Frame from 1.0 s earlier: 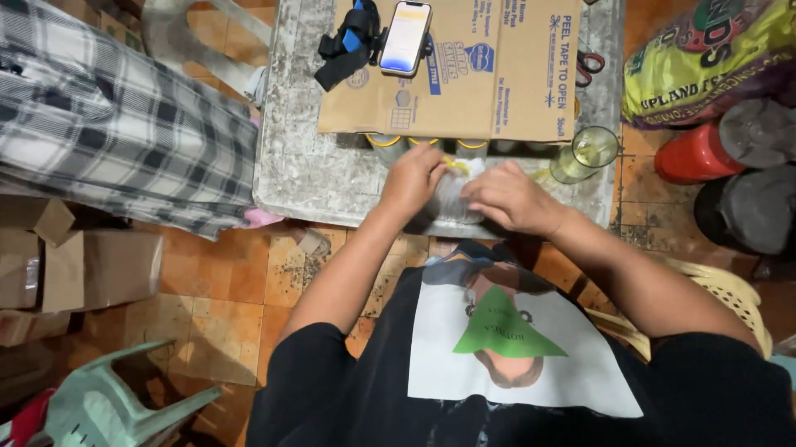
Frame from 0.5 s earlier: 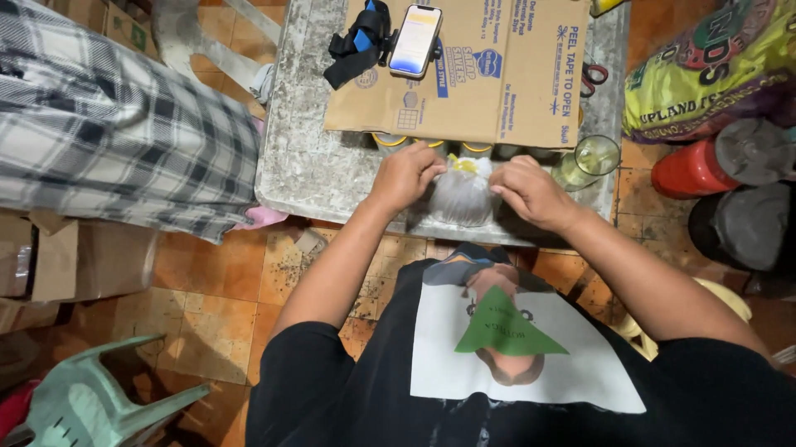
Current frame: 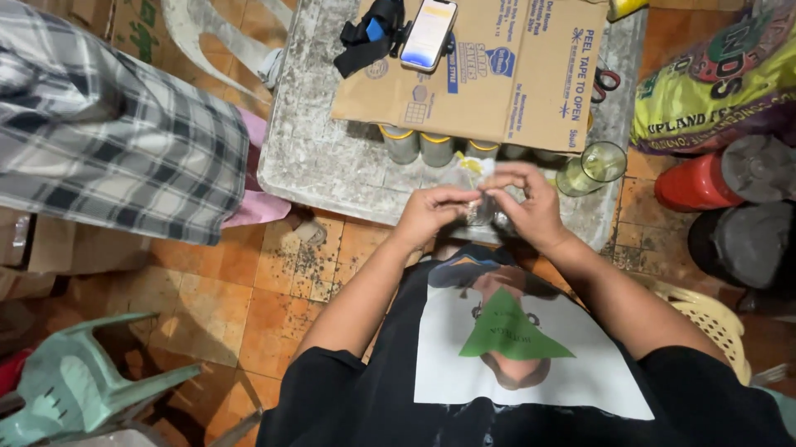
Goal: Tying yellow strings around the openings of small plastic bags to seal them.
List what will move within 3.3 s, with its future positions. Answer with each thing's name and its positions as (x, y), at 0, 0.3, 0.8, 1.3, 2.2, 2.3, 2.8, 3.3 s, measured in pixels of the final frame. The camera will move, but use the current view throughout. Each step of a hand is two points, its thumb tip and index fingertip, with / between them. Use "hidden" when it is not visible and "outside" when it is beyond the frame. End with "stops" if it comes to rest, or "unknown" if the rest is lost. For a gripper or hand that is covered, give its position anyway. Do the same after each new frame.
yellow string: (480, 191) (479, 194) (477, 187) (482, 188) (482, 204) (477, 199) (476, 180) (479, 174)
left hand: (471, 209)/(477, 189) (480, 211)/(484, 206) (467, 186)/(469, 179) (480, 190)/(482, 186) (476, 193)/(479, 195) (474, 195)/(479, 195) (452, 176)/(449, 175) (448, 162)/(441, 165)
right hand: (487, 189)/(494, 167) (486, 187)/(505, 148) (482, 187)/(502, 145) (485, 190)/(497, 154) (493, 199)/(493, 194) (476, 212)/(478, 203) (499, 190)/(499, 184) (510, 191)/(510, 185)

